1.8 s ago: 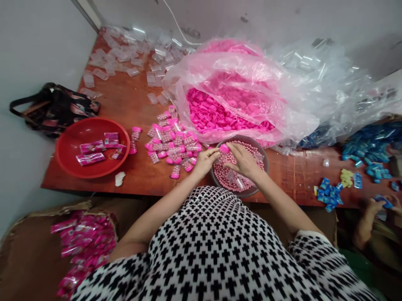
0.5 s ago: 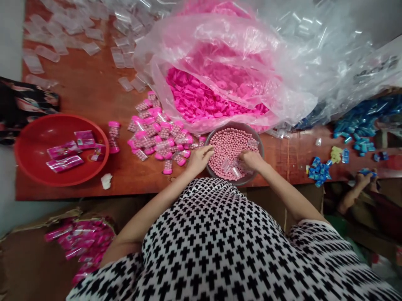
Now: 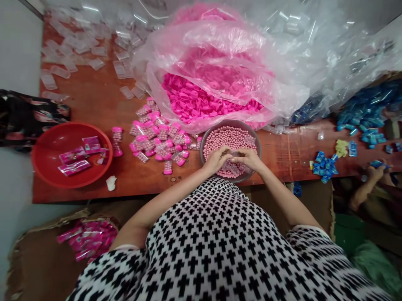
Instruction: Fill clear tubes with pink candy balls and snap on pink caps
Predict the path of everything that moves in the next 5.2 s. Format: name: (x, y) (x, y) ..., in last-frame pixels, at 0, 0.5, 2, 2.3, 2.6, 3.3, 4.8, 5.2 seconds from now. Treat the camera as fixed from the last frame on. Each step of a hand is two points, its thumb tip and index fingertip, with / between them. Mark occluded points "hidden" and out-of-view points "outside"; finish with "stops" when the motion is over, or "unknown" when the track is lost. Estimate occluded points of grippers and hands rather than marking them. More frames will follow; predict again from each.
clear candy tube: (231, 156) (226, 147) (222, 150) (221, 146) (209, 143) (192, 138) (208, 150) (191, 140)
pink tube cap: hidden hidden hidden hidden hidden (194, 106) (210, 146) (194, 136)
left hand: (231, 156)/(232, 153) (223, 146)/(224, 146) (219, 152)/(223, 148) (217, 147)/(220, 144) (210, 144)/(213, 141) (191, 137)/(194, 133) (208, 148)/(212, 144) (188, 141)/(190, 136)
right hand: (231, 160)/(231, 156) (232, 144)/(229, 141) (223, 154)/(223, 151) (224, 151)/(224, 151) (214, 119)/(214, 118) (192, 109)/(191, 105) (210, 146)/(208, 146) (200, 134)/(197, 138)

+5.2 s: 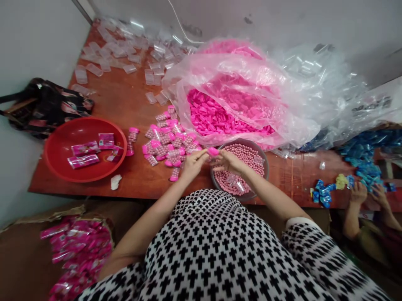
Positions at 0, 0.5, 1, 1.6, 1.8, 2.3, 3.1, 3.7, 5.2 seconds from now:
clear candy tube: (209, 155) (198, 155) (194, 157) hidden hidden hidden hidden hidden hidden
pink tube cap: (213, 151) (203, 152) (199, 153) hidden hidden hidden hidden hidden hidden
clear candy tube: hidden (233, 177) (239, 170) (241, 160) (238, 160) (225, 162) (232, 166) (215, 153) (220, 164)
left hand: (207, 155)/(208, 150) (199, 155)/(197, 149) (198, 158)/(196, 153) (211, 159)/(211, 152) (231, 165)/(230, 160) (221, 166)/(222, 158) (230, 167)/(232, 162) (215, 156)/(217, 153) (223, 165)/(222, 169)
right hand: (220, 150)/(215, 153) (234, 179)/(229, 172) (238, 171)/(237, 168) (238, 164)/(237, 158) (239, 160)/(238, 157) (227, 168)/(227, 164) (234, 169)/(229, 164) (236, 121)/(239, 120) (226, 166)/(225, 166)

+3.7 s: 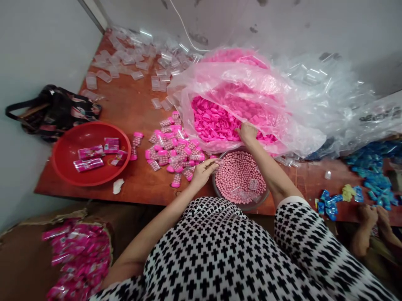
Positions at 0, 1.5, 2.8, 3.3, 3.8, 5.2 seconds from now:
clear candy tube: (217, 161) (222, 173) (221, 200) (216, 203) (211, 200) (213, 177)
pink tube cap: hidden (224, 170) (221, 197) (217, 200) (213, 196) (215, 175)
left hand: (218, 165)/(219, 161) (226, 173)/(224, 177) (224, 200)/(222, 202) (222, 202)/(219, 204) (213, 194)/(216, 190) (86, 180)/(75, 187)
right hand: (239, 128)/(242, 127) (228, 175)/(227, 174) (224, 204)/(228, 201) (221, 205)/(224, 200) (216, 202)/(209, 189) (162, 169)/(157, 160)

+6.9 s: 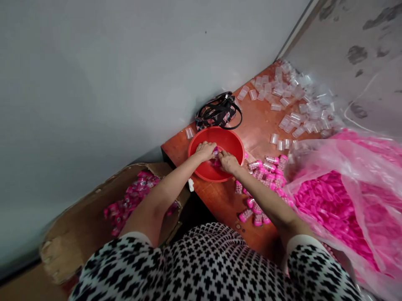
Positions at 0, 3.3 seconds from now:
red plastic bowl: (216, 154) (273, 174)
bunch of pink candy packets: (215, 156) (246, 126)
left hand: (215, 156)/(215, 149) (258, 175)/(250, 153)
right hand: (220, 166)/(220, 158) (281, 197)/(282, 186)

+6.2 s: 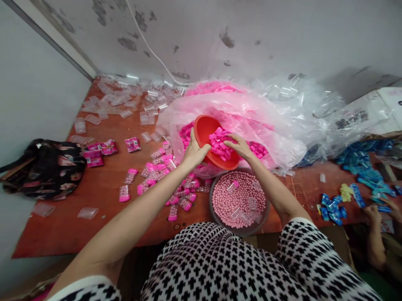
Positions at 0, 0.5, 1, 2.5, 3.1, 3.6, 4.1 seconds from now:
red plastic bowl: hidden (209, 143) (221, 144) hidden (199, 148) (177, 182) hidden
scooped heap of pink caps: (220, 143) (215, 149) (221, 148) (205, 146) (198, 147) (182, 178) hidden

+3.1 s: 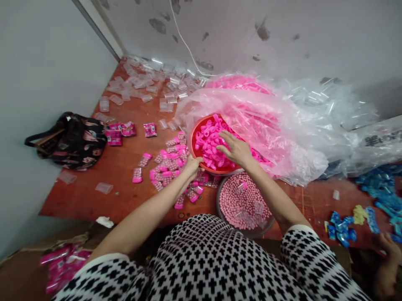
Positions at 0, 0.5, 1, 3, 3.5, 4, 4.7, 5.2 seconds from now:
red plastic bowl: (215, 144) (188, 174) hidden (131, 202) stops
scooped heap of pink caps: (212, 142) (192, 170) hidden (136, 196) (136, 196) hidden hidden hidden
handful of pink caps: hidden hidden hidden (217, 141) (137, 191) (121, 206) (118, 208) (119, 210)
left hand: (206, 160)/(204, 154) (170, 200)/(166, 197) unknown
right hand: (217, 146)/(218, 135) (249, 132)/(247, 129) (240, 147)/(247, 142) unknown

